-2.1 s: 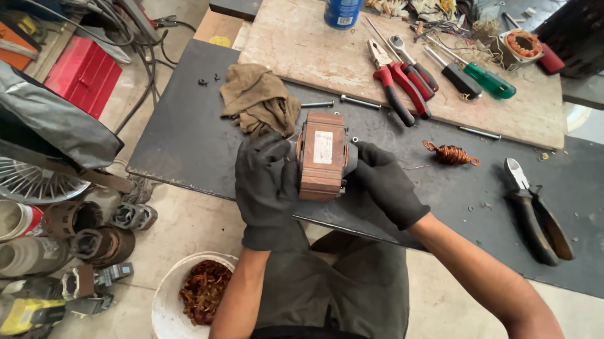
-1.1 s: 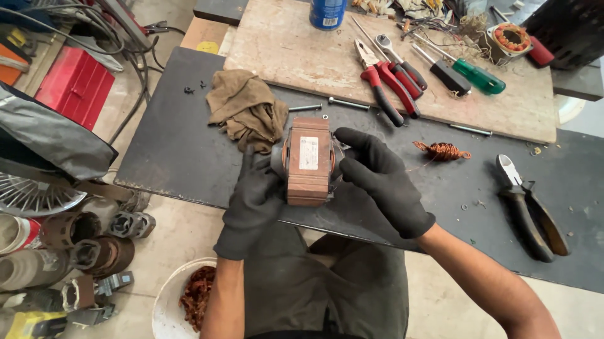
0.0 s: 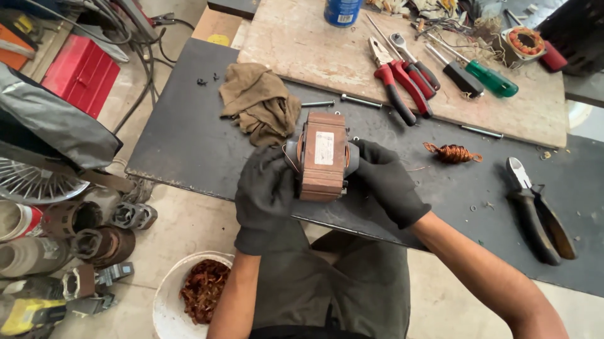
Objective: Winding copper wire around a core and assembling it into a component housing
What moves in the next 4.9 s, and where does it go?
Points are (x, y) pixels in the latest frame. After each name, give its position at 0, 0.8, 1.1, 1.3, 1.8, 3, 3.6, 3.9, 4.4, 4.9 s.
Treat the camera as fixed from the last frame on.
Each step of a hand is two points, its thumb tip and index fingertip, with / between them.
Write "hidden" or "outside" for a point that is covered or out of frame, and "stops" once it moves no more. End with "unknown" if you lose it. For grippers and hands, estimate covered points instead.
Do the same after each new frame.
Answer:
left hand: (293, 166)/(289, 156) (295, 181)/(296, 181) (288, 167)/(293, 151) (284, 163)/(279, 129) (298, 171)/(291, 129) (294, 168)/(288, 162) (299, 180)/(293, 168) (288, 164)/(287, 153) (288, 167)/(280, 139) (289, 167)/(284, 146)
right hand: (341, 161)/(341, 155) (355, 153)/(356, 135) (364, 149)/(361, 136) (353, 147)/(349, 140) (341, 162)/(341, 143) (351, 137)/(346, 131) (350, 152)/(356, 135) (360, 151)/(360, 139) (341, 157)/(344, 147) (337, 174)/(334, 159)

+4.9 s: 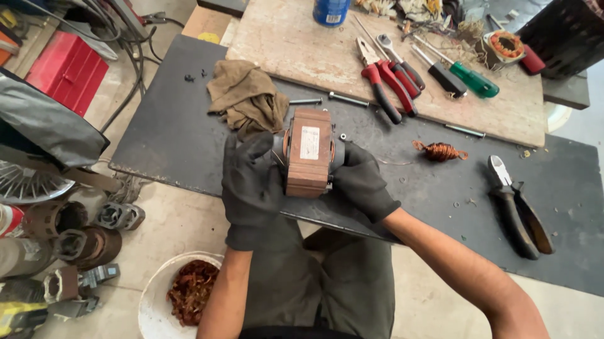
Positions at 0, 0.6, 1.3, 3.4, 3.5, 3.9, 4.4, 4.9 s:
wound copper wire bundle: (440, 151) (440, 151) (487, 146) outside outside outside outside outside
left hand: (275, 159)/(270, 138) (279, 171)/(285, 159) (270, 168)/(275, 151) outside outside outside outside outside
right hand: (324, 168)/(321, 153) (385, 133)/(392, 116) (473, 149)/(480, 136) outside outside outside outside outside

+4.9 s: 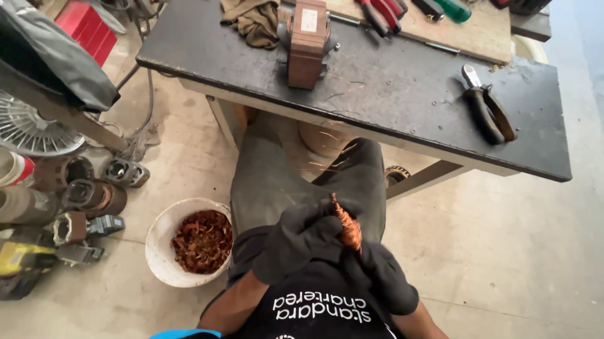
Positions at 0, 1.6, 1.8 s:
wound copper wire bundle: (349, 229) (362, 227) (361, 233)
left hand: (339, 220)/(354, 208) (353, 230)/(365, 210) (357, 240)/(372, 220)
right hand: (371, 247)/(360, 259) (370, 244)/(376, 244) (367, 245)/(351, 231)

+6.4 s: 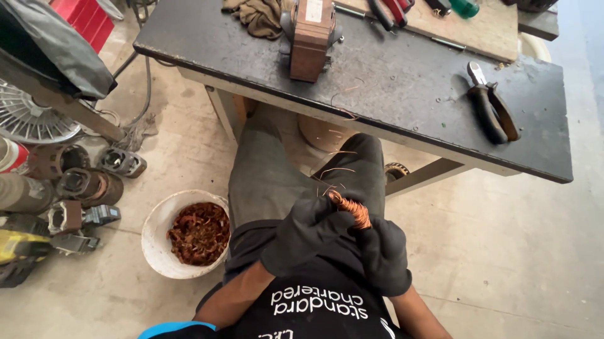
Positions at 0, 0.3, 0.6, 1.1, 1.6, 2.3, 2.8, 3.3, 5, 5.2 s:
wound copper wire bundle: (355, 211) (356, 209) (361, 221) (357, 218) (356, 215) (410, 238) (259, 251) (258, 226) (420, 202) (387, 200)
left hand: (353, 216)/(363, 198) (357, 218)/(362, 212) (354, 224)/(359, 217) (352, 219)/(364, 205) (359, 222)/(363, 207) (288, 204)/(291, 206) (150, 238)/(168, 237) outside/(44, 208) (185, 206)/(184, 207) (202, 213)/(209, 225)
right hand: (371, 233)/(358, 225) (368, 230)/(364, 216) (369, 242)/(375, 254) (363, 240)/(361, 263) (363, 235)/(367, 238) (398, 246)/(392, 227) (254, 264)/(253, 246) (257, 233)/(249, 219) (397, 202)/(401, 191) (377, 218)/(381, 184)

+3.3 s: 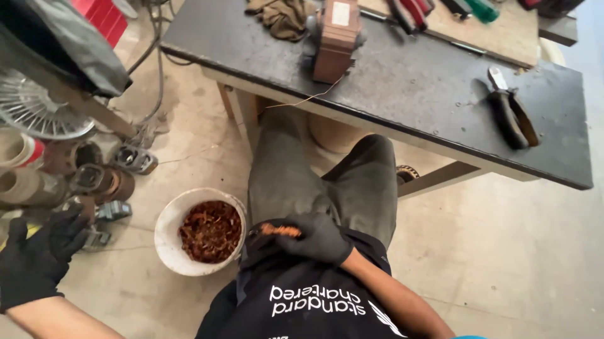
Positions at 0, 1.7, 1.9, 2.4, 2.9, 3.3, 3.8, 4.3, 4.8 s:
wound copper wire bundle: (281, 231) (442, 209) (412, 207) (386, 202) (367, 242) (382, 209) (393, 208) (359, 234) (357, 244)
left hand: (19, 222)/(71, 211) (203, 209)/(201, 210) (230, 218)/(235, 230) (365, 220)/(368, 201) (352, 215)/(348, 218) (347, 223)/(350, 216) (335, 200)/(328, 205) (328, 202)/(334, 205) (343, 209)/(336, 203)
right hand: (280, 238)/(272, 224) (418, 209)/(423, 198) (402, 225)/(404, 192) (394, 220)/(391, 197) (383, 241)/(365, 227) (392, 221)/(379, 214) (406, 213)/(390, 210) (395, 233)/(377, 211) (388, 244)/(367, 224)

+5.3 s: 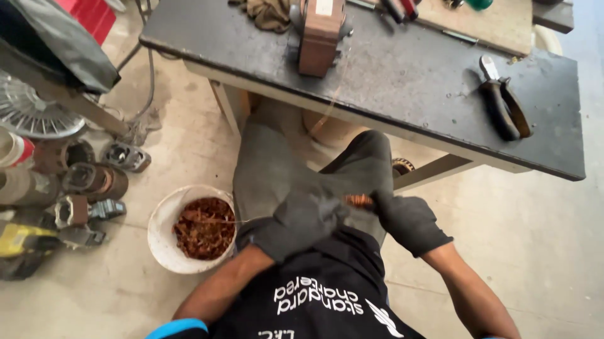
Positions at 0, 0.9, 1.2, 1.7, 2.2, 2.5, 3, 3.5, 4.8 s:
wound copper wire bundle: (360, 201) (380, 198) (342, 251) (433, 189) (411, 203) (420, 198) (416, 185) (412, 181) (395, 185)
left hand: (338, 216)/(339, 205) (340, 210)/(344, 202) (346, 211)/(341, 210) (316, 187)/(319, 162) (274, 170)/(234, 141) (269, 182)/(274, 170) (272, 171)/(289, 177) (285, 185)/(290, 171) (273, 177)/(282, 168)
right hand: (379, 215)/(373, 194) (394, 203)/(368, 198) (370, 244)/(355, 233) (451, 192)/(429, 172) (410, 213)/(390, 192) (409, 209)/(398, 194) (421, 195)/(412, 184) (412, 187)/(403, 186) (397, 197)/(392, 196)

